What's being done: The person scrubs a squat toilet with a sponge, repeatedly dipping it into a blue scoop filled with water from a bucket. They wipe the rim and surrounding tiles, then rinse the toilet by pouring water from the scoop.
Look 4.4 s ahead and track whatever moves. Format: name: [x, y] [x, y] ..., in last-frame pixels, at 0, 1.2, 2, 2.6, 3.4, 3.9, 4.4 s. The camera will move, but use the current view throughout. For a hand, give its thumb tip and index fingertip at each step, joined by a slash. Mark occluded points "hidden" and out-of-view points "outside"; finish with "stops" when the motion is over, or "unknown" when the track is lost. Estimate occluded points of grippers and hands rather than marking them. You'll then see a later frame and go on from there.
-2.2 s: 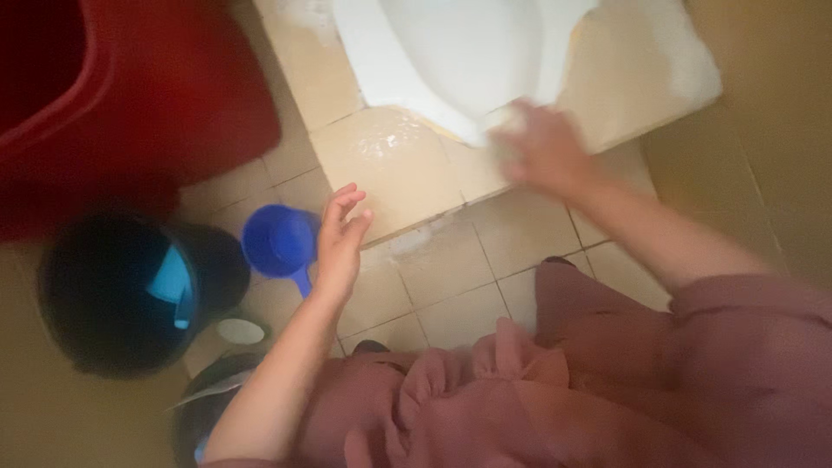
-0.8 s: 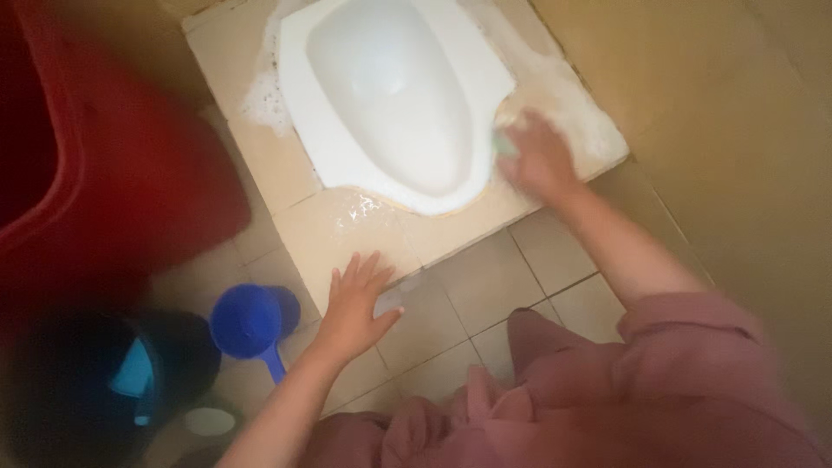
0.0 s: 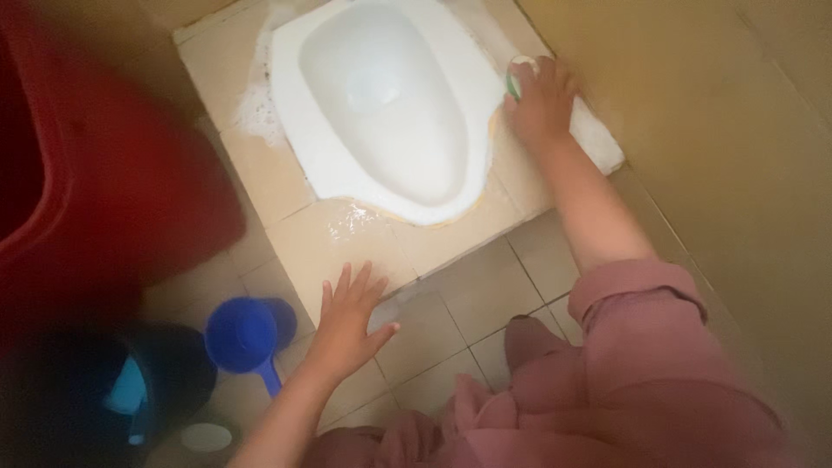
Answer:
green and white scrub brush: [523, 79] [582, 126] [539, 96] [564, 162] [434, 275] [352, 225] [289, 218]
left hand: [395, 327]/[384, 279] [379, 326]/[374, 278] [383, 328]/[379, 279] [401, 330]/[386, 282] [339, 331]/[306, 296] [345, 318]/[308, 279] [324, 305]/[315, 295]
right hand: [509, 101]/[517, 69] [562, 145]/[577, 113] [530, 112]/[533, 86] [545, 179]/[546, 160] [446, 282]/[423, 269] [359, 252]/[336, 234] [303, 237]/[280, 212]

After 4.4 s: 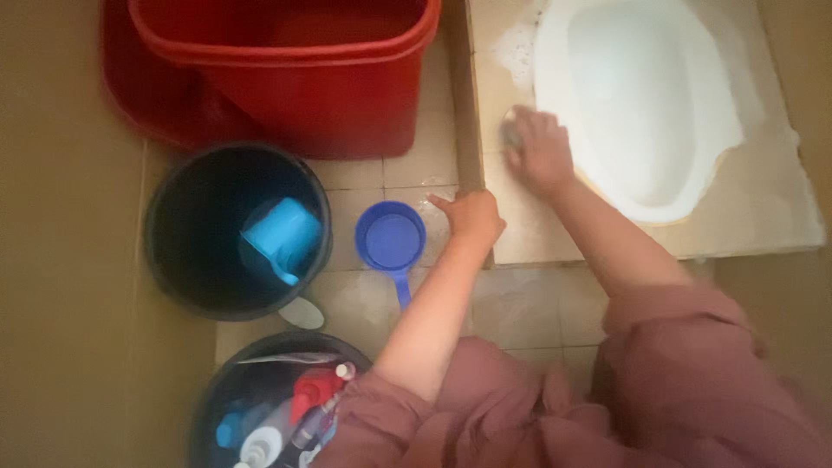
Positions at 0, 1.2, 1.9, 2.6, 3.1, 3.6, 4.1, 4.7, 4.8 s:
green and white scrub brush: [516, 131] [497, 74] outside outside [540, 88] [509, 192] [528, 88] [541, 113] [544, 89]
left hand: [491, 223]/[482, 211] [497, 187]/[490, 183] [495, 183]/[488, 177] [496, 192]/[490, 187] [497, 223]/[493, 196] [484, 237]/[472, 202] [508, 241]/[503, 202] [504, 247]/[496, 208] [502, 248]/[496, 211]
right hand: [514, 154]/[513, 122] [502, 91]/[488, 68] outside outside [533, 112]/[529, 88] [518, 191]/[510, 165] [527, 107]/[522, 80] [539, 131]/[532, 103] [536, 110]/[537, 83]

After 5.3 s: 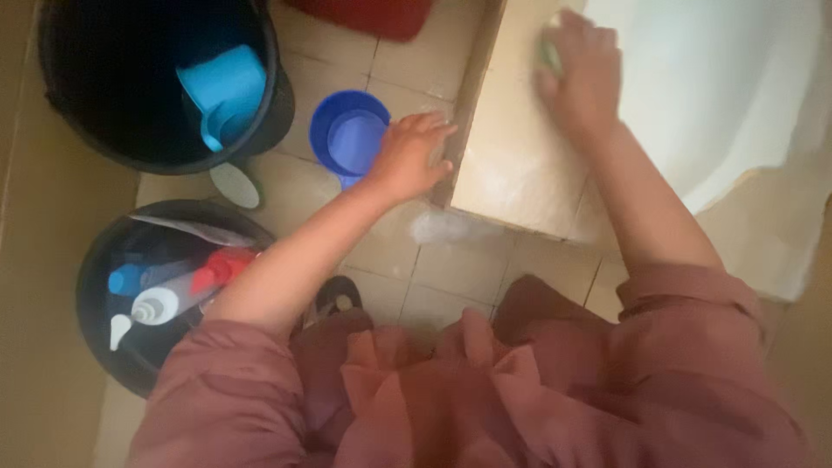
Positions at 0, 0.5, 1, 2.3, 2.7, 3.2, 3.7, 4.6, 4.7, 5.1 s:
green and white scrub brush: [555, 52] [495, 168] [510, 209] [662, 208] [766, 217] [728, 206] [728, 200] outside [809, 207] [813, 230]
left hand: [446, 166]/[453, 127] [445, 163]/[451, 123] [467, 170]/[477, 133] [512, 177]/[535, 146] [539, 203]/[566, 169] [514, 194]/[550, 150] [517, 183]/[541, 155] [509, 190]/[527, 157] [514, 181]/[535, 153] [510, 186]/[538, 149]
right hand: [533, 89]/[539, 59] [504, 194]/[485, 168] [515, 209]/[524, 188] [638, 216]/[660, 198] [729, 221]/[775, 204] [713, 209]/[750, 185] [722, 196]/[762, 176] [804, 166]/outside [786, 208]/[820, 203] [791, 227]/[821, 224]

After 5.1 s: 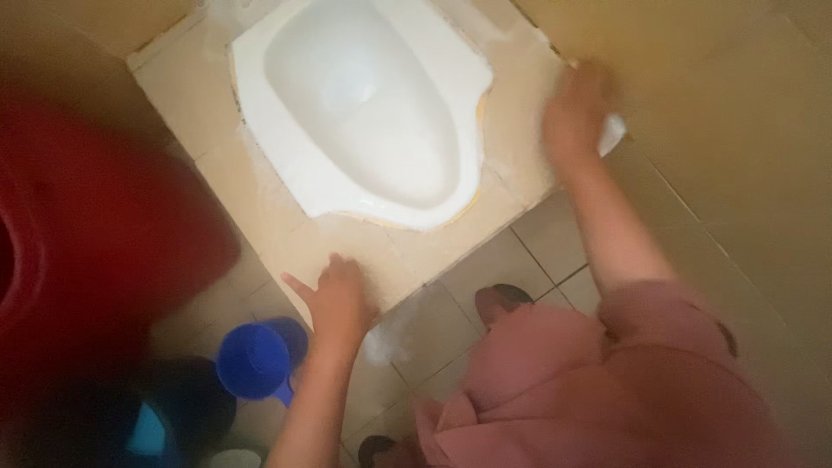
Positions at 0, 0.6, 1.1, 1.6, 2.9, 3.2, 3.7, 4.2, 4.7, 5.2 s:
green and white scrub brush: [575, 78] [520, 140] [504, 181] [481, 129] [351, 218] [315, 293] [313, 285] [324, 286] [337, 241] [371, 245]
left hand: [362, 299]/[349, 264] [362, 293]/[352, 260] [369, 310]/[347, 261] [349, 349]/[329, 311] [346, 349]/[319, 312] [342, 348]/[316, 311] [317, 356]/[300, 348] [288, 372]/[282, 360] [292, 371]/[281, 356] [301, 361]/[287, 343]
right hand: [560, 93]/[574, 68] [526, 157]/[531, 115] [508, 200]/[504, 176] [480, 159]/[477, 126] [362, 237]/[332, 225] [326, 287]/[304, 280] [322, 281]/[307, 275] [337, 307]/[334, 294] [357, 266]/[334, 249] [385, 269]/[367, 258]

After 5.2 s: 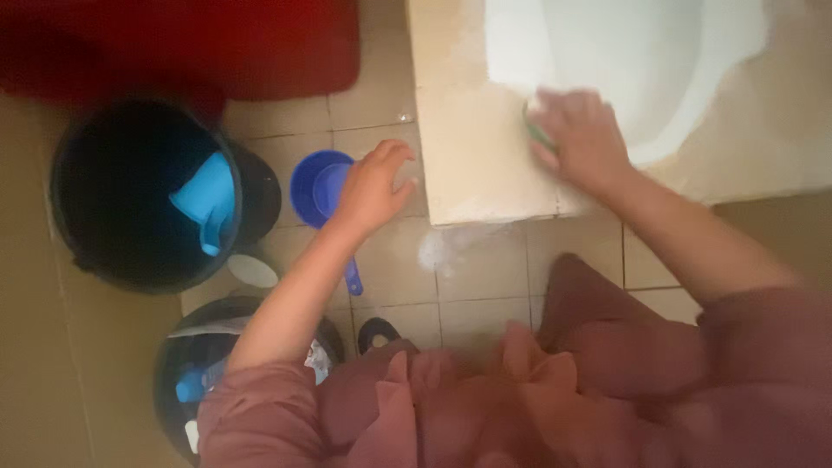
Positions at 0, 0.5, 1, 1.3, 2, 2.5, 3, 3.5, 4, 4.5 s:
green and white scrub brush: [541, 121] [607, 164] [764, 101] [647, 128] [703, 38] [607, 167] [452, 75] [428, 41] [417, 7] [469, 25]
left hand: [412, 182]/[411, 157] [430, 171]/[431, 145] [452, 188]/[460, 155] [459, 195]/[467, 153] [457, 196]/[462, 152] [454, 188]/[449, 142] [446, 195]/[444, 136] [443, 195]/[447, 135] [430, 154]/[428, 137] [418, 168]/[423, 145]
right hand: [533, 153]/[525, 131] [586, 191]/[590, 159] [722, 120]/[754, 91] [638, 147]/[655, 107] [685, 63]/[707, 24] [608, 187]/[616, 150] [464, 90]/[447, 58] [448, 55]/[427, 24] [440, 28]/outside [476, 52]/[457, 19]

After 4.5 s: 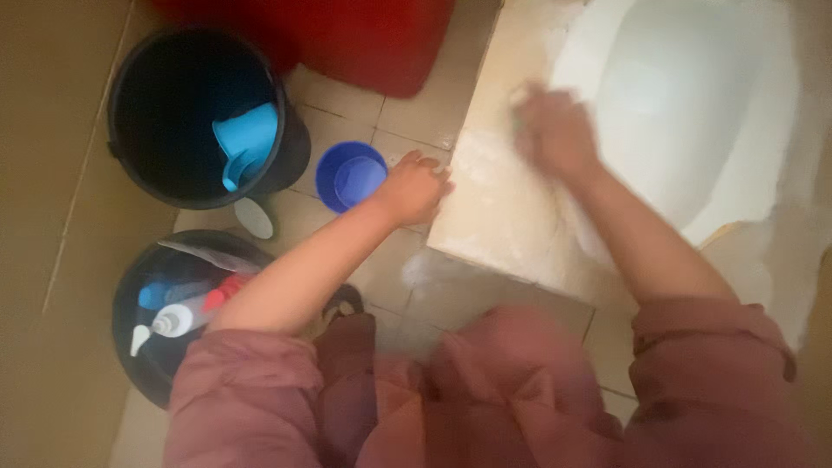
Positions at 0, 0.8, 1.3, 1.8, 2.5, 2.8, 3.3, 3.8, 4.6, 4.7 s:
green and white scrub brush: [525, 114] [423, 256] [473, 235] [510, 213] [500, 150] [543, 113] [533, 197] [590, 266] [610, 240] [628, 230]
left hand: [433, 204]/[447, 188] [403, 170]/[420, 144] [417, 178]/[432, 154] [425, 197]/[445, 158] [414, 212]/[433, 166] [415, 213]/[433, 171] [413, 204]/[428, 164] [412, 201]/[427, 165] [408, 204]/[422, 174] [408, 206]/[422, 175]
right hand: [522, 137]/[518, 105] [430, 267]/[413, 250] [463, 248]/[467, 223] [493, 237]/[491, 208] [494, 170]/[499, 139] [518, 143]/[530, 111] [521, 222]/[532, 191] [589, 279]/[610, 255] [613, 251]/[617, 232] [621, 239]/[628, 227]

